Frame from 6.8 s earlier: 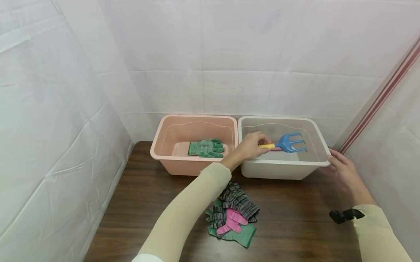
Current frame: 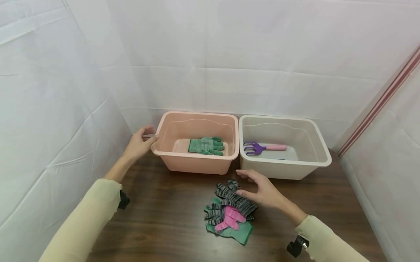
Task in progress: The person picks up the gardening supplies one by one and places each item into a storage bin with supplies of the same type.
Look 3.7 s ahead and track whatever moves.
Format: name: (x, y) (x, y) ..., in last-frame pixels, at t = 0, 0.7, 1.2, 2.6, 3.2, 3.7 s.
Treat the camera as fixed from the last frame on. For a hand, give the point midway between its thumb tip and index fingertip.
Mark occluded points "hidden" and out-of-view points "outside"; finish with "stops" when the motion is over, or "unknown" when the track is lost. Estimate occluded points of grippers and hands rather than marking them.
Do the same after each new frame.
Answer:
black and gray striped glove: (236, 198) (236, 198) (234, 197) (234, 191) (227, 186) (221, 176)
right hand: (232, 179) (230, 188) (231, 191) (232, 189) (226, 185) (221, 174)

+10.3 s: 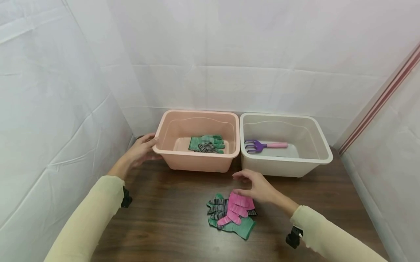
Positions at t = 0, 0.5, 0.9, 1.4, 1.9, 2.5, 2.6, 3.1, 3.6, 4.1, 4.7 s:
black and gray striped glove: (221, 208) (221, 208) (221, 208) (221, 208) (221, 208) (221, 208) (221, 208) (223, 205) (224, 206) (224, 206) (225, 196)
right hand: (229, 182) (230, 189) (230, 194) (228, 198) (228, 197) (229, 197) (230, 196) (233, 194) (233, 193) (233, 195) (234, 187)

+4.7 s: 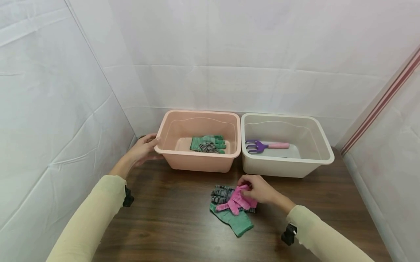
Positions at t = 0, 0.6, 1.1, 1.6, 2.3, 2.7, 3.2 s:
pink glove: (239, 200) (238, 200) (238, 199) (235, 200) (235, 189) (232, 182) (230, 179)
right hand: (234, 187) (233, 186) (233, 186) (230, 189) (233, 180) (231, 172) (228, 170)

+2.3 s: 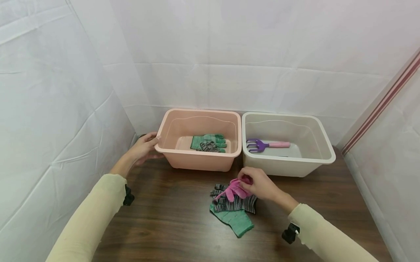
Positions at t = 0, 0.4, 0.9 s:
pink glove: (236, 188) (233, 181) (230, 178)
right hand: (233, 179) (231, 172) (228, 169)

